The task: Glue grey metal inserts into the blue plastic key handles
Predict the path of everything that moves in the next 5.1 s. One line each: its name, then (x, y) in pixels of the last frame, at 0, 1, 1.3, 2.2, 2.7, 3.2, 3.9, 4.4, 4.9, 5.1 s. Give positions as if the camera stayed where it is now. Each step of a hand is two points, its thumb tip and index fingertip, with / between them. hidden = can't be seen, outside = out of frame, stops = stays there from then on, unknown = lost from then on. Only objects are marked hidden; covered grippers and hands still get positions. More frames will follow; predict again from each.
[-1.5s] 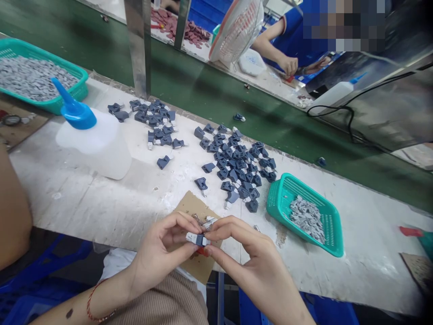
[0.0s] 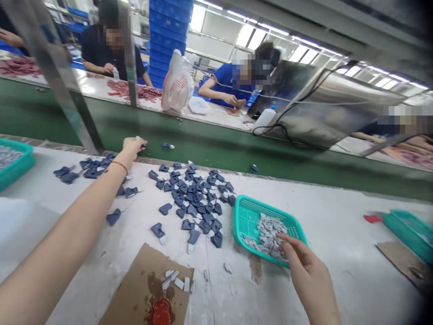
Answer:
blue plastic key handle: (142, 146) (124, 139) (124, 139) hidden hidden hidden hidden hidden hidden hidden
blue plastic key handle: (168, 145) (155, 142) (154, 141) (127, 242) (112, 309) (118, 319) (133, 315) (138, 313) (140, 315) (140, 309)
small grey insert: hidden hidden hidden hidden (165, 312) (152, 317) (148, 315) (133, 323) outside hidden
left hand: (150, 131)/(149, 131) (161, 144)/(159, 140) (156, 136)/(157, 134) (139, 226)/(143, 210) (112, 301)/(114, 290) (115, 321)/(116, 309) (122, 321)/(120, 311) (127, 321)/(125, 313) (126, 323)/(123, 312) (133, 315)/(130, 303)
right hand: (282, 240)/(274, 237) (250, 225)/(247, 229) (253, 223)/(248, 220) (248, 224)/(247, 226) (173, 313)/(166, 317) (157, 317)/outside (152, 317)/(146, 323) outside (144, 303)/(139, 290) (138, 299)/(131, 286)

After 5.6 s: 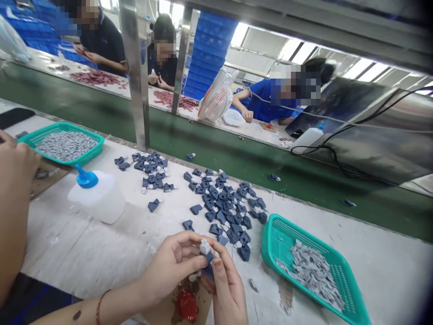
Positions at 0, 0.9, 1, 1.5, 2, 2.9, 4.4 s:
blue plastic key handle: (208, 259) (210, 156) (204, 155) stops
blue plastic key handle: (191, 156) (183, 148) (182, 148) (179, 145) (200, 171) (166, 253) (167, 289)
small grey insert: hidden hidden hidden hidden hidden (260, 256) (184, 295)
left hand: (211, 261)/(210, 249) (194, 151)/(191, 149) (188, 152)/(184, 148) (179, 147)/(179, 146) (202, 166)/(202, 167) (168, 247)/(168, 243) (176, 294)/(172, 282)
right hand: (213, 255)/(201, 242) (313, 259)/(304, 256) (306, 254)/(299, 251) (288, 249)/(290, 249) (284, 246)/(277, 247) (262, 261)/(261, 260) (190, 298)/(182, 300)

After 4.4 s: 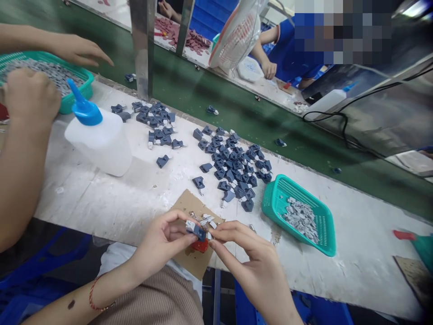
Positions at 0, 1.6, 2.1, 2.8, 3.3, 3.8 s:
blue plastic key handle: (198, 231) (240, 208) (228, 94) (220, 88) stops
blue plastic key handle: (281, 143) (281, 143) (281, 143) (281, 143) (299, 90) (303, 94)
left hand: (200, 235)/(194, 226) (237, 220)/(223, 207) (219, 95)/(218, 101) (185, 85)/(180, 78) (233, 115)/(231, 110) (235, 125)/(232, 123)
right hand: (215, 238)/(208, 240) (235, 203)/(216, 197) unknown

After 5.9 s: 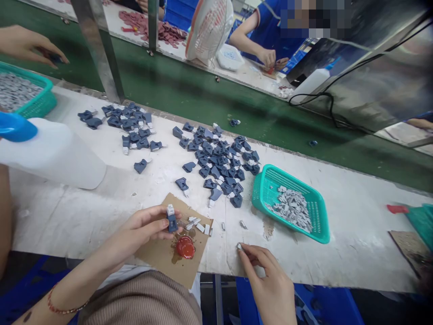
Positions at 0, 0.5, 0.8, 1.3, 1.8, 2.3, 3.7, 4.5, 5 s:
blue plastic key handle: (172, 220) (163, 230) (159, 235) (158, 236) (163, 240) (158, 241) (168, 110) hidden hidden
blue plastic key handle: (234, 122) (234, 122) (234, 122) (234, 122) (234, 122) (234, 122) (234, 122) (234, 122) (204, 84)
small grey insert: (239, 246) (193, 249) (188, 247) (187, 247) (190, 241) (182, 243) hidden hidden hidden
left hand: (174, 216)/(181, 216) (170, 232)/(172, 227) (168, 236)/(170, 231) (168, 236)/(171, 230) (178, 240)/(180, 233) (177, 245)/(180, 235) (179, 113)/(180, 115) (163, 89)/(158, 83) (191, 91)/(187, 87)
right hand: (241, 251)/(239, 248) (198, 251)/(197, 258) (192, 248)/(189, 254) (191, 249)/(189, 257) (193, 243)/(194, 248) (184, 243)/(182, 244) unknown

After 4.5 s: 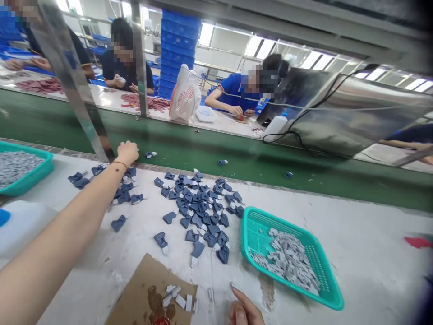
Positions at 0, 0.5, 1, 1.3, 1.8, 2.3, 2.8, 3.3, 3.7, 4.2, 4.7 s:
blue plastic key handle: (150, 154) (159, 152) (164, 186) (148, 219) (127, 264) (130, 271) (126, 280) (121, 306) outside outside outside
small grey insert: hidden hidden hidden hidden hidden hidden (256, 241) outside outside outside outside
left hand: (145, 147)/(141, 142) (163, 150)/(160, 147) (168, 190)/(163, 181) (153, 219)/(148, 207) (129, 258)/(128, 246) (133, 262)/(132, 252) (126, 272)/(128, 260) (123, 304)/(126, 295) (117, 323)/(121, 313) outside/(125, 319) outside/(122, 320)

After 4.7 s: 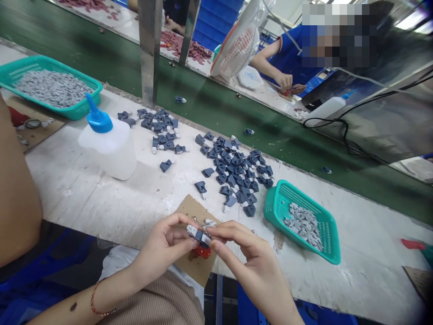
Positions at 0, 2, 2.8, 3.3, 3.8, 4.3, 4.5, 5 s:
blue plastic key handle: (202, 237) (219, 86) (219, 86) (219, 86) hidden hidden hidden hidden
blue plastic key handle: (249, 132) (249, 132) (283, 95) (301, 130) (277, 139) (234, 199) (230, 212) (200, 218)
small grey insert: hidden hidden hidden hidden hidden (307, 223) (276, 226) (242, 226)
left hand: (201, 237)/(196, 230) (187, 81)/(181, 75) (220, 118)/(217, 113) (222, 140)/(220, 138) (218, 146)/(211, 147) (269, 212)/(247, 206) (274, 226)/(249, 221) (245, 224)/(213, 226)

